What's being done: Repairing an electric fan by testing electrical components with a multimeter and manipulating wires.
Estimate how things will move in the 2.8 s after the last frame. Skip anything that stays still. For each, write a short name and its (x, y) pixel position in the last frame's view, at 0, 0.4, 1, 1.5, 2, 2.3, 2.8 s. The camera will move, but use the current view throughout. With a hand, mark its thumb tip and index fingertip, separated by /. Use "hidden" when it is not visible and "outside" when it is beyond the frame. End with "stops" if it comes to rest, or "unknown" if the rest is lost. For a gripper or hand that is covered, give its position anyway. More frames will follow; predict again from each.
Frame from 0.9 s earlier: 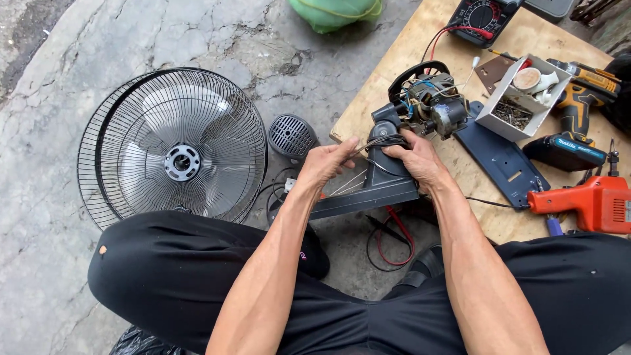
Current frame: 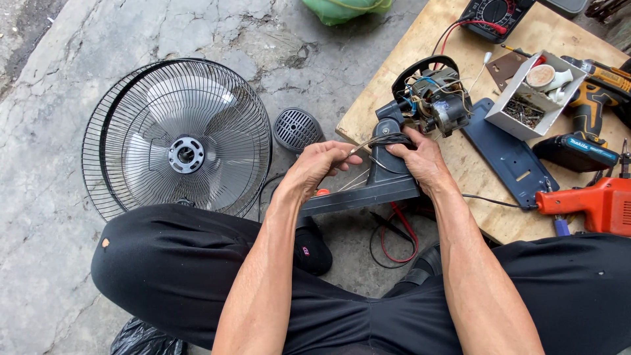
dark fan power cord with stripped end: (377, 141) (376, 147) (373, 150) (375, 151) (371, 149) (367, 154) (376, 148)
left hand: (346, 154)/(355, 148) (359, 160)/(363, 155) (360, 166)/(365, 152) (360, 166)/(358, 149) (356, 162)/(360, 152) stops
right hand: (387, 144)/(397, 122) (387, 146)/(397, 125) (375, 153)/(365, 163) (367, 159)/(362, 160) (373, 155)/(368, 163) (385, 129)/(377, 145) (391, 152)/(385, 164)

